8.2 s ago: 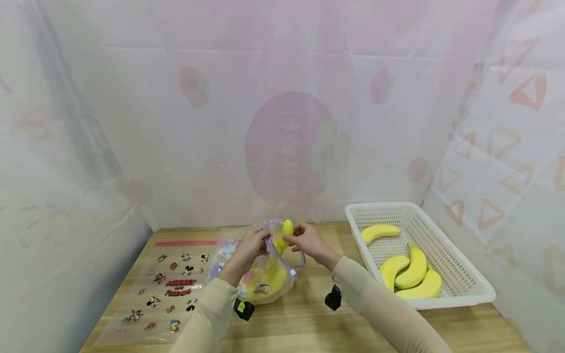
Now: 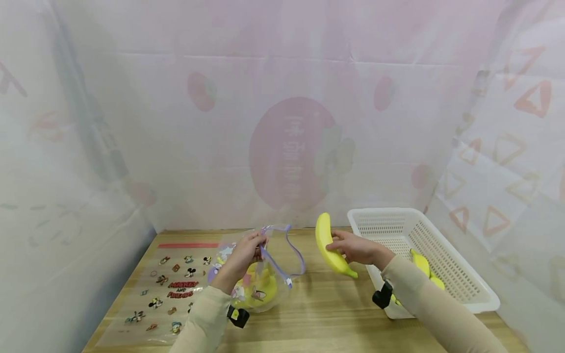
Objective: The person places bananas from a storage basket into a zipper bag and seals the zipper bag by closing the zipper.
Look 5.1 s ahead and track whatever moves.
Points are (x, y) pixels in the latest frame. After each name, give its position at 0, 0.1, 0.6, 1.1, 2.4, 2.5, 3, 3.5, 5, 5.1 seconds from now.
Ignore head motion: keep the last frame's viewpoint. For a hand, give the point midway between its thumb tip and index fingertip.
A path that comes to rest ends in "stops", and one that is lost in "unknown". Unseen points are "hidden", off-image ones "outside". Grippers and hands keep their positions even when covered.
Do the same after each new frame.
yellow banana: (328, 251) (325, 254) (312, 265) (307, 271) (286, 260) (286, 260) (278, 261) hidden hidden hidden
left hand: (259, 239) (259, 238) (258, 239) (256, 238) (259, 239) (258, 239) (258, 236) (258, 234) (263, 227) (264, 226)
right hand: (317, 241) (313, 246) (303, 261) (296, 266) (286, 259) (286, 259) (279, 257) (273, 259) (277, 275) (279, 275)

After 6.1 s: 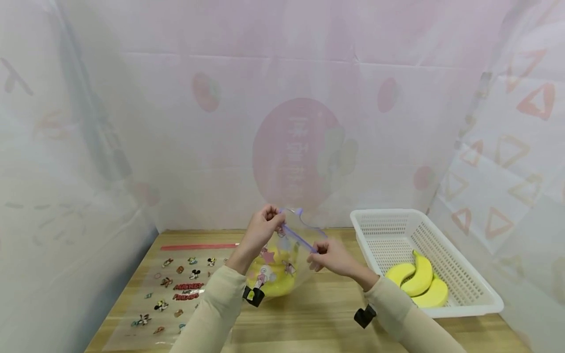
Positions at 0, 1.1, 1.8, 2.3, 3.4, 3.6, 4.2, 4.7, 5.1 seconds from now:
clear printed bag with purple zipper: (280, 259) (286, 263) (287, 265) (288, 266) (290, 264) (289, 264) (281, 265) stops
left hand: (277, 215) (268, 208) (264, 214) (257, 223) (242, 226) (238, 226) (237, 218) (236, 217) (248, 218)
right hand: (303, 259) (312, 231) (314, 229) (319, 227) (321, 219) (323, 216) (319, 220) stops

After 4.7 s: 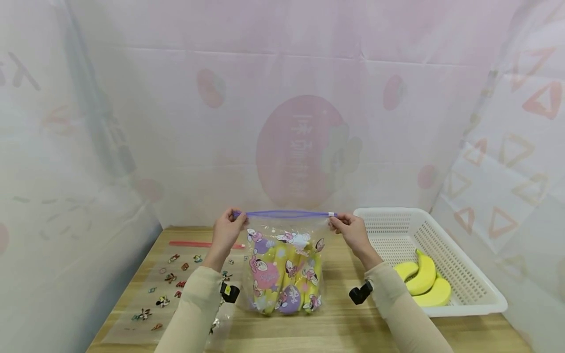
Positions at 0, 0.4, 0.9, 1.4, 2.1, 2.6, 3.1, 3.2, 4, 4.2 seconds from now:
left hand: (239, 214) (250, 216) (286, 221) (295, 216) (309, 218) (318, 219) (319, 221) (319, 221) (308, 218) (305, 219)

